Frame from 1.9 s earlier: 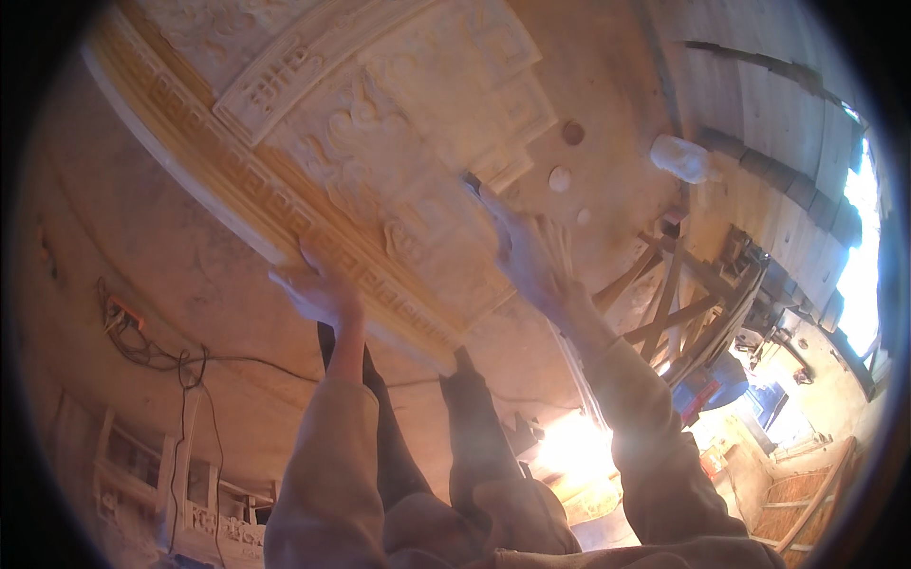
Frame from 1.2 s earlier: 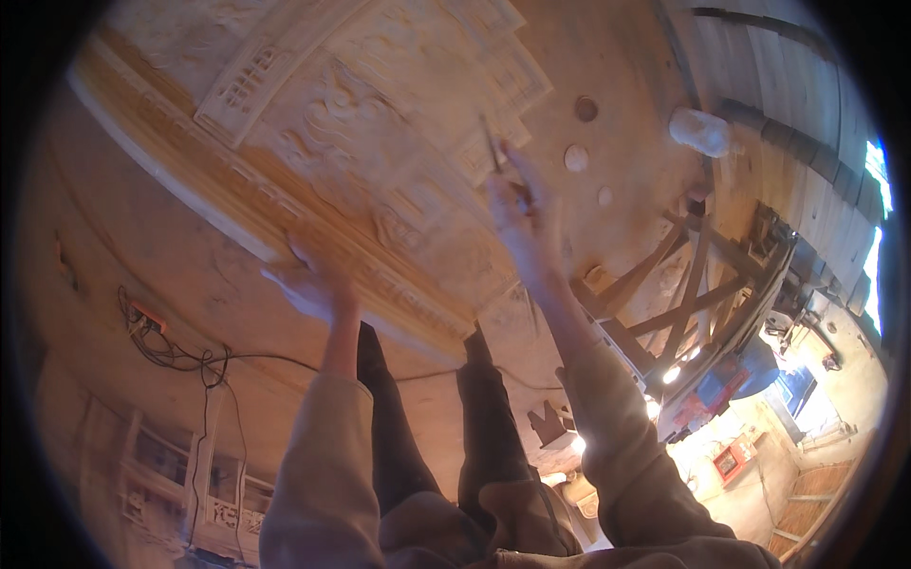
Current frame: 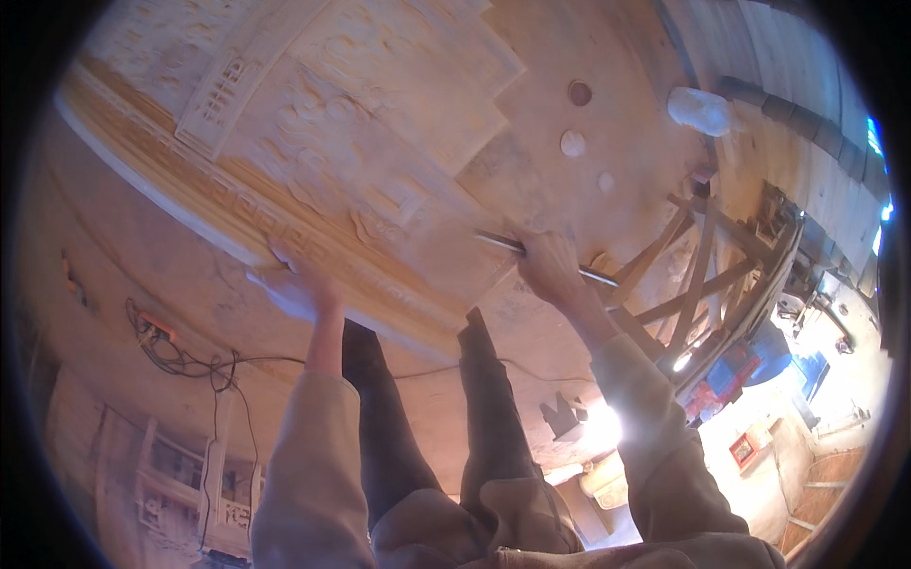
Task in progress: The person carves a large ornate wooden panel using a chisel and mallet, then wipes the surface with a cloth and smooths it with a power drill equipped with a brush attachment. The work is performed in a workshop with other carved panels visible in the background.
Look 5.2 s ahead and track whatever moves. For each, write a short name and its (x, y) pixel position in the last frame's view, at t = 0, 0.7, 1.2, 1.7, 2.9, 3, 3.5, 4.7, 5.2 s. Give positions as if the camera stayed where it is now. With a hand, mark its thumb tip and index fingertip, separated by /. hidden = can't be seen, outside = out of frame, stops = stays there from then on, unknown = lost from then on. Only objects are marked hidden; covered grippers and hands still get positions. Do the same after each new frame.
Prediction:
long flat metal chisel: (541, 256) (498, 227) (492, 214) (505, 187) (471, 295) (496, 344) (547, 399) hidden hidden
small red and blue cardboard box: (727, 370) (727, 370) (727, 370) (727, 370) (727, 370) (727, 370) (727, 370) (745, 379) (729, 366)
left hand: (272, 234)/(262, 257) (274, 235)/(258, 258) (276, 235)/(260, 260) (276, 234)/(263, 257) (276, 240)/(265, 265) (271, 236)/(260, 259) (265, 240)/(268, 240) (730, 372)/(733, 341) (706, 358)/(708, 348)
right hand: (514, 249)/(507, 235) (451, 216)/(473, 169) (451, 193)/(441, 155) (473, 180)/(433, 141) (420, 292)/(408, 265) (465, 330)/(460, 315) (545, 399)/(546, 398) (723, 362)/(726, 358) (717, 370)/(720, 365)

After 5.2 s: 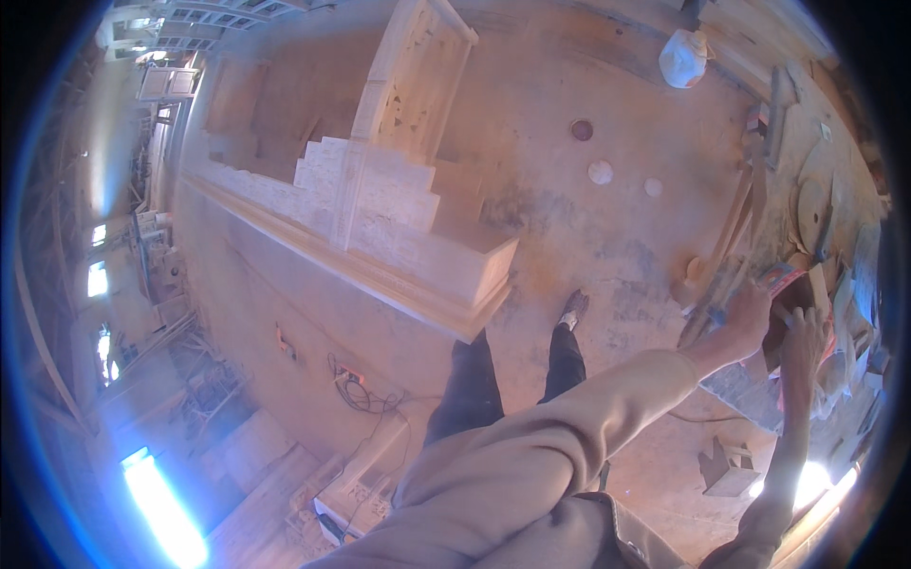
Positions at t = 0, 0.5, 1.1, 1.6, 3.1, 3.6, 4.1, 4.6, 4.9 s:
small red and blue cardboard box: (790, 310) (520, 245) (319, 218) (322, 217) (314, 215) stops
small white glue bottle: hidden (556, 309) (373, 305) (375, 298) (412, 309) stops
left hand: (754, 312)/(755, 298) (484, 284)/(481, 274) (306, 235)/(306, 236) (323, 216)/(319, 213) (401, 227)/(400, 223) (399, 226)/(399, 223) (387, 223)/(387, 222) (393, 224)/(395, 218) (389, 233)/(389, 217)
right hand: (794, 328)/(797, 320) (577, 331)/(572, 305) (382, 315)/(372, 296) (380, 304)/(373, 293) (420, 317)/(411, 300) stops

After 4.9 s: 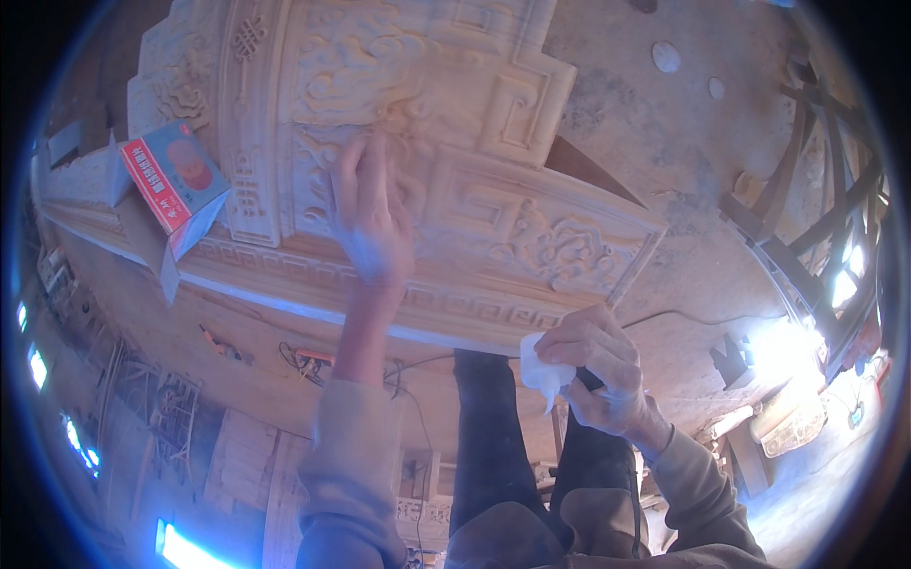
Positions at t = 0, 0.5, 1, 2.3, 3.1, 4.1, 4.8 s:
small white glue bottle: (545, 366) (544, 363) (545, 362) (537, 320) (511, 209) (485, 181) (485, 182)
left hand: (388, 169)/(386, 130) (416, 187)/(406, 134) (404, 183)/(400, 131) (433, 190)/(422, 142) (445, 192)/(435, 142) (376, 204)/(357, 195) (376, 205)/(358, 194)
right hand: (559, 375)/(550, 357) (556, 371)/(547, 353) (555, 370)/(550, 353) (549, 333)/(538, 300) (515, 221)/(517, 178) (476, 186)/(481, 153) (476, 187)/(478, 153)

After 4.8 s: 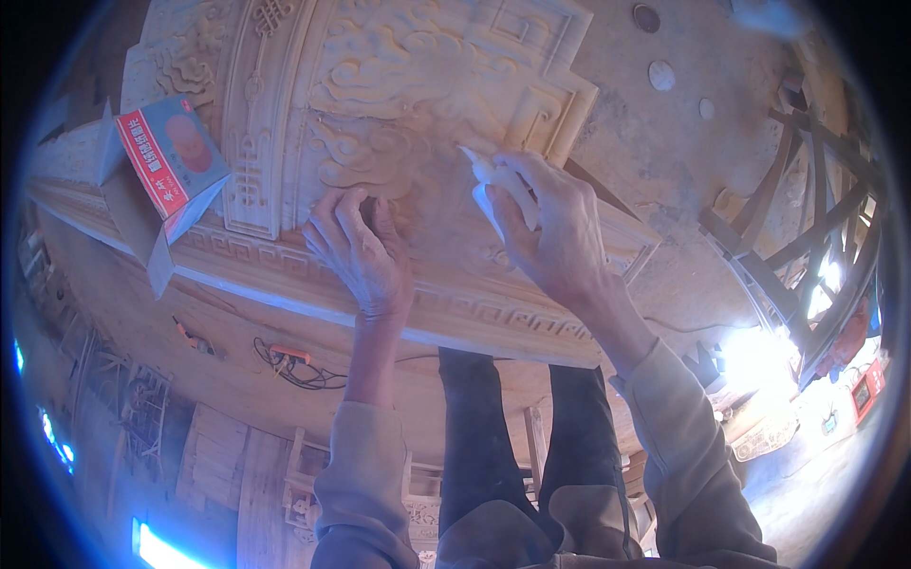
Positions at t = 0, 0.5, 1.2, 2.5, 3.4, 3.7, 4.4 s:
small white glue bottle: (503, 188) (496, 182) (482, 179) (479, 172) (523, 220) (557, 253) (483, 385)
left hand: (381, 202)/(366, 189) (381, 203)/(366, 190) (380, 203)/(367, 194) (377, 204)/(370, 196) (419, 172)/(381, 126) (494, 190)/(480, 139) (217, 237)/(192, 213)
right hand: (494, 191)/(498, 158) (486, 187)/(491, 154) (474, 183)/(478, 152) (467, 177)/(472, 145) (531, 240)/(538, 191) (568, 277)/(575, 232) (497, 394)/(499, 380)

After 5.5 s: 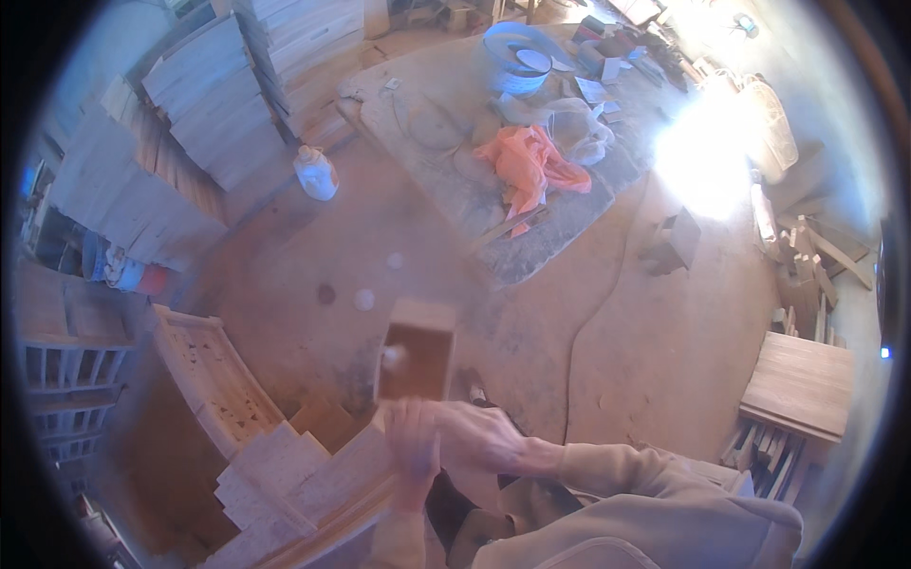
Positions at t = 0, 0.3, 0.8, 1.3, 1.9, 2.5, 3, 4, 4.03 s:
small red and blue cardboard box: (416, 361) (480, 176) (494, 156) (494, 156) hidden hidden hidden hidden hidden
small white glue bottle: (394, 357) (461, 167) hidden hidden hidden hidden hidden hidden hidden
left hand: (435, 423)/(429, 411) (498, 230)/(496, 228) (493, 307)/(485, 308) (465, 408)/(473, 396) (479, 529)/(481, 503) (468, 554)/(461, 544) (441, 566)/(429, 551) outside outside
right hand: (449, 433)/(432, 408) (559, 347)/(551, 335) (487, 314)/(489, 326) (471, 428)/(480, 423) (504, 507)/(499, 504) (483, 552)/(480, 549) outside outside outside

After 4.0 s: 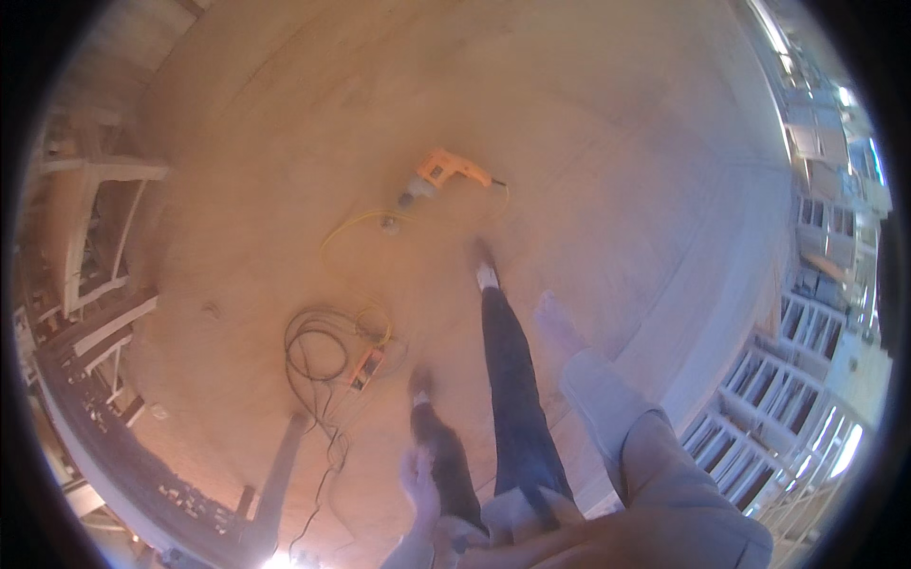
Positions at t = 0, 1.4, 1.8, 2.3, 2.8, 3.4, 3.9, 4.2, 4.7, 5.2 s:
orange power drill with brush attachment: (441, 168) (402, 261) outside outside outside outside (483, 553) (493, 545) (482, 552) (496, 537)
left hand: (425, 457)/(429, 455) (518, 422)/(511, 411) outside/(415, 567) outside outside outside (494, 548)/(500, 549) (497, 549)/(505, 547) (494, 548)/(502, 547) (502, 541)/(509, 538)
right hand: (530, 321)/(531, 311) (510, 274)/(516, 245) outside outside outside outside (510, 562)/(491, 556) (519, 559)/(496, 553) (513, 561)/(490, 558) (520, 552)/(498, 550)

